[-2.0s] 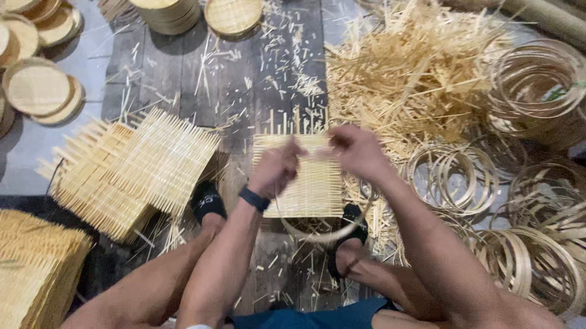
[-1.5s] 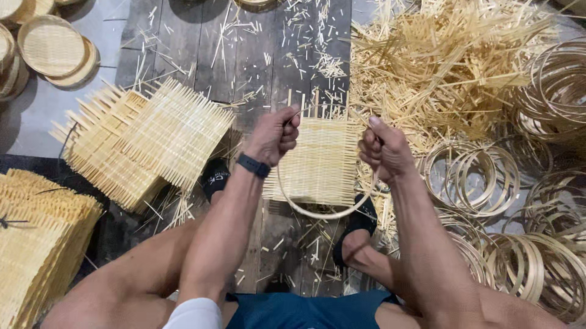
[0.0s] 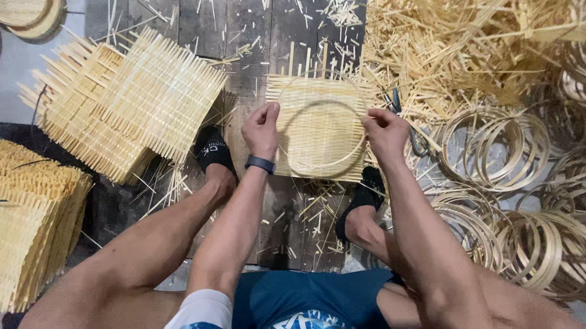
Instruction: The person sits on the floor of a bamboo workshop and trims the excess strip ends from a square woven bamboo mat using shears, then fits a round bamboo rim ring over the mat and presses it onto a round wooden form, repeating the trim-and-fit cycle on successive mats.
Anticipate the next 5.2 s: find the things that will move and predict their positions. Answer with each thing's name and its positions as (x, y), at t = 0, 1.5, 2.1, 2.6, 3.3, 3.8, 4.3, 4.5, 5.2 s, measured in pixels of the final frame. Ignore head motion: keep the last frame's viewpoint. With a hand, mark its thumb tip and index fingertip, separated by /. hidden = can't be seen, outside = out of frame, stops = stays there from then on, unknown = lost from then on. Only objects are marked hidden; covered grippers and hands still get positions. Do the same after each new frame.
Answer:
bamboo rim ring: (320, 128) (317, 137) (324, 138) (319, 145) (312, 131) (312, 133) (309, 137) (312, 135) (320, 142)
woven bamboo mat: (320, 128) (320, 128) (325, 125) (319, 137) (316, 132) (317, 130) (311, 132) (313, 131) (323, 139)
round wooden form: hidden hidden hidden hidden (312, 128) (313, 131) (309, 135) (312, 134) (322, 142)
metal shears: (408, 126) (408, 126) (408, 126) (408, 126) (408, 126) (416, 122) (357, 152) (368, 145) (364, 136)
left hand: (275, 106)/(274, 103) (277, 133)/(272, 128) (317, 97)/(319, 96) (314, 101)/(313, 104) (290, 160)/(306, 141) (332, 148)/(308, 106) (331, 155)/(307, 110) (331, 154)/(310, 112) (322, 171)/(336, 127)
right hand: (364, 117)/(367, 111) (357, 129)/(360, 126) (294, 176)/(297, 144) (332, 107)/(330, 112) (401, 154)/(413, 144) (401, 153)/(400, 150) (345, 156)/(349, 164) (356, 158)/(366, 171) (375, 148)/(389, 141)

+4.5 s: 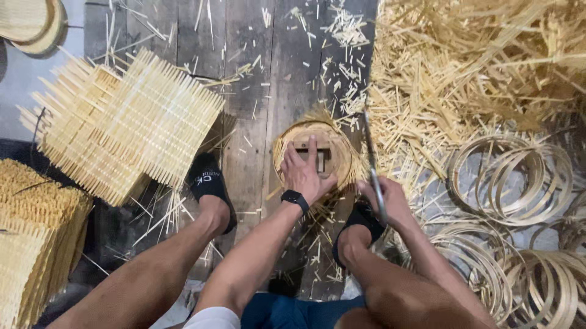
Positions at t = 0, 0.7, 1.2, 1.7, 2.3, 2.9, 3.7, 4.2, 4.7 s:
bamboo rim ring: (315, 158) (323, 166) (316, 166) (315, 166) (314, 170) (318, 168) (317, 169) stops
woven bamboo mat: (315, 158) (323, 168) (316, 167) (315, 166) (314, 170) (318, 168) (317, 168) (316, 169) (313, 170)
round wooden form: (315, 157) (325, 165) (318, 165) (316, 166) (314, 169) (319, 168) (317, 168) stops
metal shears: (374, 174) (370, 159) (384, 159) (372, 159) (361, 155) (367, 156) (371, 157) (365, 154) (369, 157)
left hand: (335, 178)/(313, 134) (325, 195)/(340, 151) (328, 178)/(333, 146) (326, 193)/(338, 160) (319, 201)/(336, 180) (325, 195)/(333, 152) (337, 187)/(333, 152) (327, 197)/(339, 171) (321, 198)/(339, 172)
right hand: (360, 184)/(371, 196) (382, 170)/(397, 163) (387, 168)/(398, 165) (377, 167)/(391, 157) (378, 161)/(385, 156) (375, 164)/(390, 152) (373, 165)/(389, 153) (378, 162)/(388, 151) (378, 163)/(387, 159)

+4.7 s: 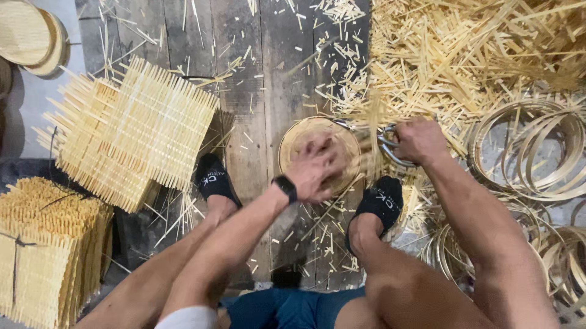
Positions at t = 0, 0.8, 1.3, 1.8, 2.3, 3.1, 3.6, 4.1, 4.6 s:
bamboo rim ring: (320, 157) (321, 160) (321, 157) (321, 155) (329, 161) (336, 169) (335, 166) (335, 152) (340, 140)
woven bamboo mat: (320, 157) (321, 160) (321, 157) (321, 155) (329, 161) (336, 169) (335, 166) (335, 152) (340, 140)
round wooden form: (320, 157) (322, 160) (322, 157) (320, 154) (330, 159) (336, 168) (335, 166) (335, 151) (357, 154)
metal shears: (380, 137) (504, 198) (481, 83) (423, 124) (376, 136) (421, 128) stops
left hand: (331, 186)/(347, 157) (334, 188)/(337, 142) (333, 185)/(337, 138) (316, 134)/(297, 113) (341, 173)/(327, 132) (338, 129)/(332, 127) (301, 156)/(297, 154) (312, 178)/(317, 174) (327, 163)/(319, 142)
right hand: (391, 142)/(401, 137) (487, 198)/(510, 200) (468, 97)/(503, 91) (418, 138)/(438, 135) (387, 147)/(404, 131) (367, 154)/(371, 154) (372, 173)/(373, 172) (366, 175)/(363, 176) (351, 169)/(369, 135)

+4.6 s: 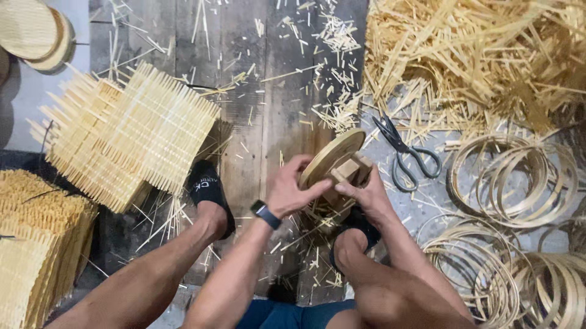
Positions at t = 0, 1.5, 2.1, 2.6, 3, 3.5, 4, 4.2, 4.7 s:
round wooden form: (346, 174) (312, 153) hidden hidden hidden hidden hidden hidden hidden
woven bamboo mat: (157, 128) (155, 115) (316, 155) (303, 164) (294, 165) (310, 162) stops
bamboo rim ring: hidden hidden hidden hidden hidden (434, 149) (371, 282) (361, 264) (331, 147)
left hand: (318, 179)/(312, 159) (196, 139)/(181, 121) (314, 218)/(317, 187) (264, 164)/(261, 162) (252, 160)/(234, 151) (379, 159)/(389, 144) (322, 151)/(345, 189) (314, 131)/(317, 186) (245, 102)/(263, 113)
right hand: (339, 187)/(358, 157) (340, 169)/(334, 167) (351, 160)/(353, 154) (344, 172)/(353, 163) (469, 189)/(491, 193) (407, 216)/(417, 209) (340, 217)/(339, 204) (324, 206)/(325, 199) (436, 104)/(393, 117)

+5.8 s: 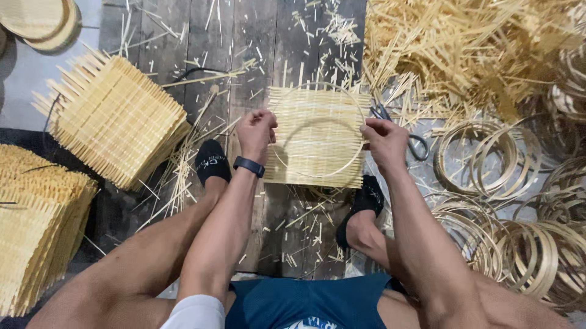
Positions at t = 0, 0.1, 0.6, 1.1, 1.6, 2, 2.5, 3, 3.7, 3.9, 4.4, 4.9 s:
round wooden form: hidden hidden hidden hidden hidden hidden hidden (324, 124) (317, 141) (318, 152) (317, 153) (316, 156)
metal shears: (398, 131) (398, 131) (398, 131) (398, 131) (398, 131) (398, 131) (398, 131) (398, 131) (395, 159) (398, 169) (366, 154) (363, 153)
woven bamboo mat: (316, 137) (316, 137) (316, 137) (316, 137) (322, 134) (328, 133) (319, 148) (336, 131) (323, 136) (323, 148) (322, 149) (322, 153)
bamboo rim ring: (318, 130) (318, 136) (313, 141) (315, 145) (321, 148) (324, 148) (320, 156) (332, 132) (316, 143) (317, 153) stops
left hand: (272, 115)/(271, 113) (275, 125)/(273, 122) (275, 136)/(270, 133) (281, 137)/(277, 134) (300, 117)/(294, 108) (315, 110)/(317, 109) (312, 110)/(312, 114) (318, 145)/(318, 138) (323, 163)/(333, 127) (322, 170)/(342, 140) (334, 167)/(328, 141) (323, 179)/(331, 152)
right hand: (364, 127)/(365, 122) (358, 130)/(361, 125) (351, 137)/(354, 133) (355, 138)/(359, 135) (312, 168)/(322, 141) (294, 186)/(294, 155) (327, 113)/(329, 122) (438, 145)/(441, 143) (388, 183)/(393, 176) (386, 175)/(399, 179) (372, 169)/(384, 162) (370, 161)/(385, 152)

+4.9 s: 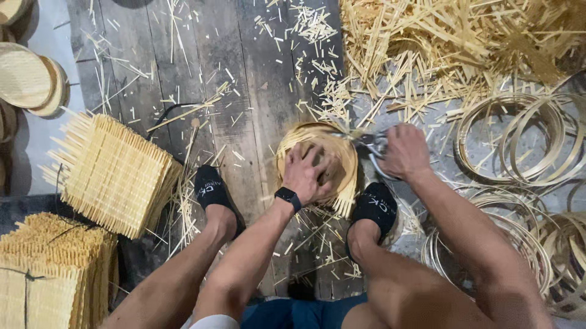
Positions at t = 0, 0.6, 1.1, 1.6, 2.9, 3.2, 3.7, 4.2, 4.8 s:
round wooden form: (316, 162) (315, 164) (317, 164) (321, 167) (312, 166) (315, 163) (317, 164) (318, 168) (325, 180)
metal shears: (371, 146) (371, 139) (373, 143) (364, 142) (374, 151) (368, 147) (373, 141) (413, 129) (409, 133)
woven bamboo mat: (316, 164) (314, 165) (317, 165) (321, 168) (312, 166) (315, 163) (317, 164) (317, 168) (325, 179)
bamboo rim ring: (316, 164) (315, 164) (318, 164) (321, 168) (312, 166) (315, 163) (317, 164) (317, 168) (325, 179)
left hand: (328, 185)/(331, 154) (336, 178)/(312, 143) (335, 185)/(314, 138) (321, 191)/(333, 151) (332, 185)/(322, 149) (338, 178)/(317, 138) (321, 196)/(336, 155) (322, 184)/(326, 146) (335, 139)/(329, 137)
right hand: (381, 152)/(397, 138) (384, 146)/(395, 135) (386, 151)/(398, 138) (384, 149)/(393, 131) (381, 144)/(387, 132) (380, 146)/(387, 130) (384, 149)/(393, 133) (408, 130)/(428, 124) (360, 169)/(365, 165)

